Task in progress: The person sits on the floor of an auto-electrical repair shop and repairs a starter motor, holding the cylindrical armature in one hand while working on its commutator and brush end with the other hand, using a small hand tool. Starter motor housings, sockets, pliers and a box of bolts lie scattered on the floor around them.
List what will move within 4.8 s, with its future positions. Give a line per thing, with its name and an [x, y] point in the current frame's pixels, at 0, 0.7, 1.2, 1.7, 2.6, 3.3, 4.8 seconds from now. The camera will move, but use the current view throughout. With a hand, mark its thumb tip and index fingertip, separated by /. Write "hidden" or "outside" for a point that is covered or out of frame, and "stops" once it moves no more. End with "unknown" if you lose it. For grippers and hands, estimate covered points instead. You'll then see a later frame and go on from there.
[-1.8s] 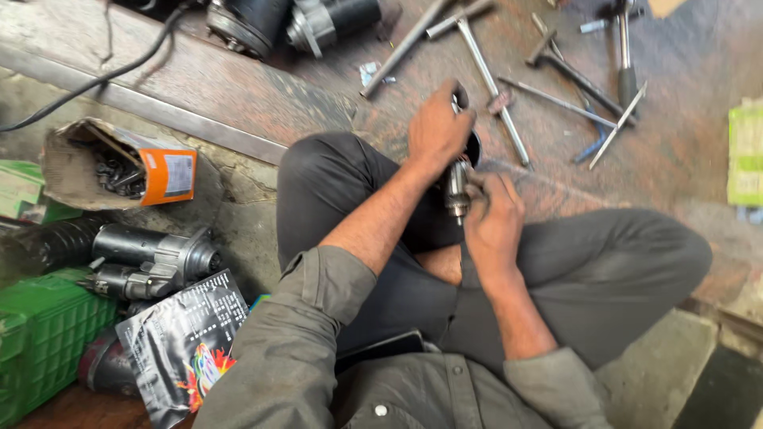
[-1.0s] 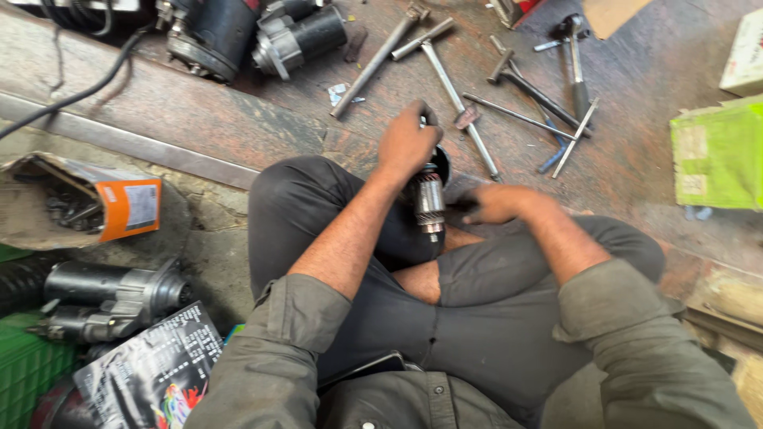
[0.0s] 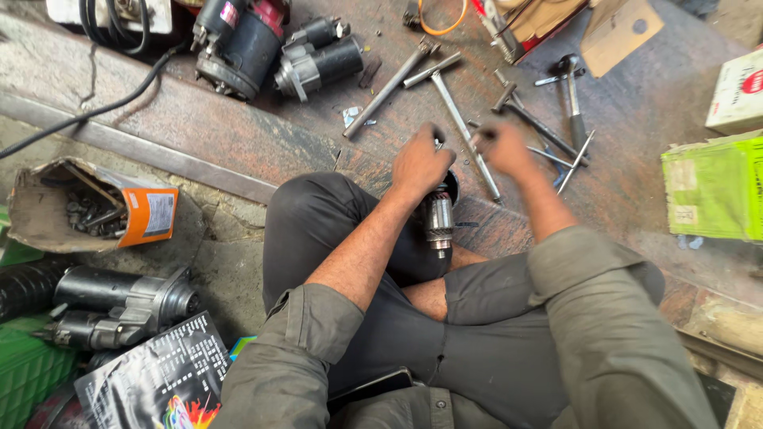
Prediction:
reddish folded sandpaper piece: [477, 143] [478, 141] [480, 139] [442, 213] [447, 194] [454, 220] [449, 208]
right hand: [464, 136]/[466, 125] [416, 153]/[416, 155] [477, 139]/[478, 136] [443, 224]/[443, 203] [442, 219]/[446, 208] [443, 228]/[446, 217] [440, 227]/[442, 216]

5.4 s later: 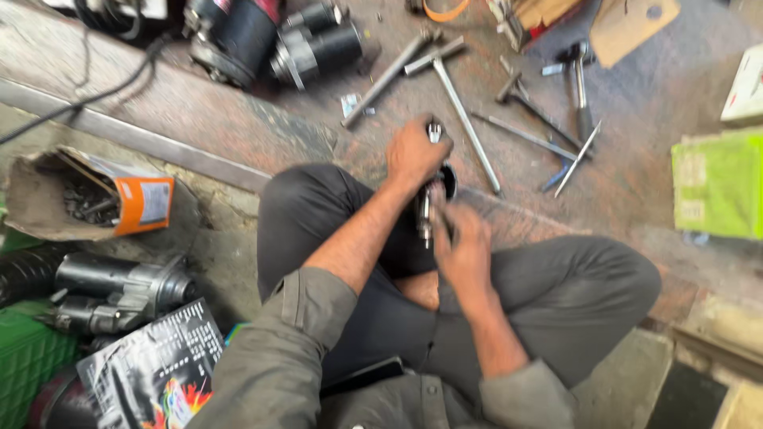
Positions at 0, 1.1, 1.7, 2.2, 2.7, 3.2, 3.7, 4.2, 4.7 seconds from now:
reddish folded sandpaper piece: [436, 195] [456, 204] [449, 215] [451, 195] [450, 203] [449, 203] [445, 238] [443, 368] [442, 318]
left hand: [445, 142]/[439, 129] [449, 134]/[444, 124] [448, 136]/[440, 125] [447, 131]/[440, 121] [449, 132]/[442, 120] [447, 129]/[439, 124] [445, 128]/[432, 123] [374, 201]/[362, 184] [408, 164]/[386, 140]
right hand: [437, 219]/[435, 203] [461, 212]/[460, 217] [450, 219]/[450, 208] [448, 201]/[448, 198] [447, 202]/[447, 201] [446, 200]/[446, 199] [438, 247]/[439, 242] [462, 374]/[438, 355] [423, 348]/[418, 336]

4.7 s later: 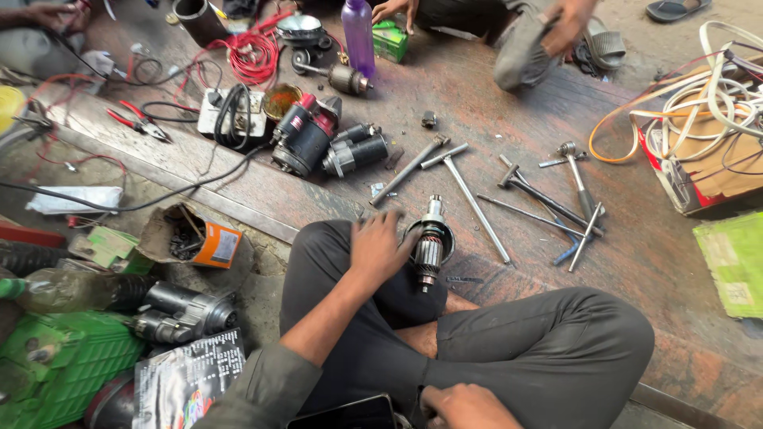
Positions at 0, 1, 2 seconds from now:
starter motor armature: [429, 249] [440, 268] [436, 266]
reddish folded sandpaper piece: [448, 376] [446, 280] [454, 256]
left hand: [419, 232]/[403, 215] [462, 206]/[460, 210] [457, 206]/[453, 221]
right hand: [436, 419]/[431, 405] [445, 265]/[450, 272] [451, 258]/[454, 266]

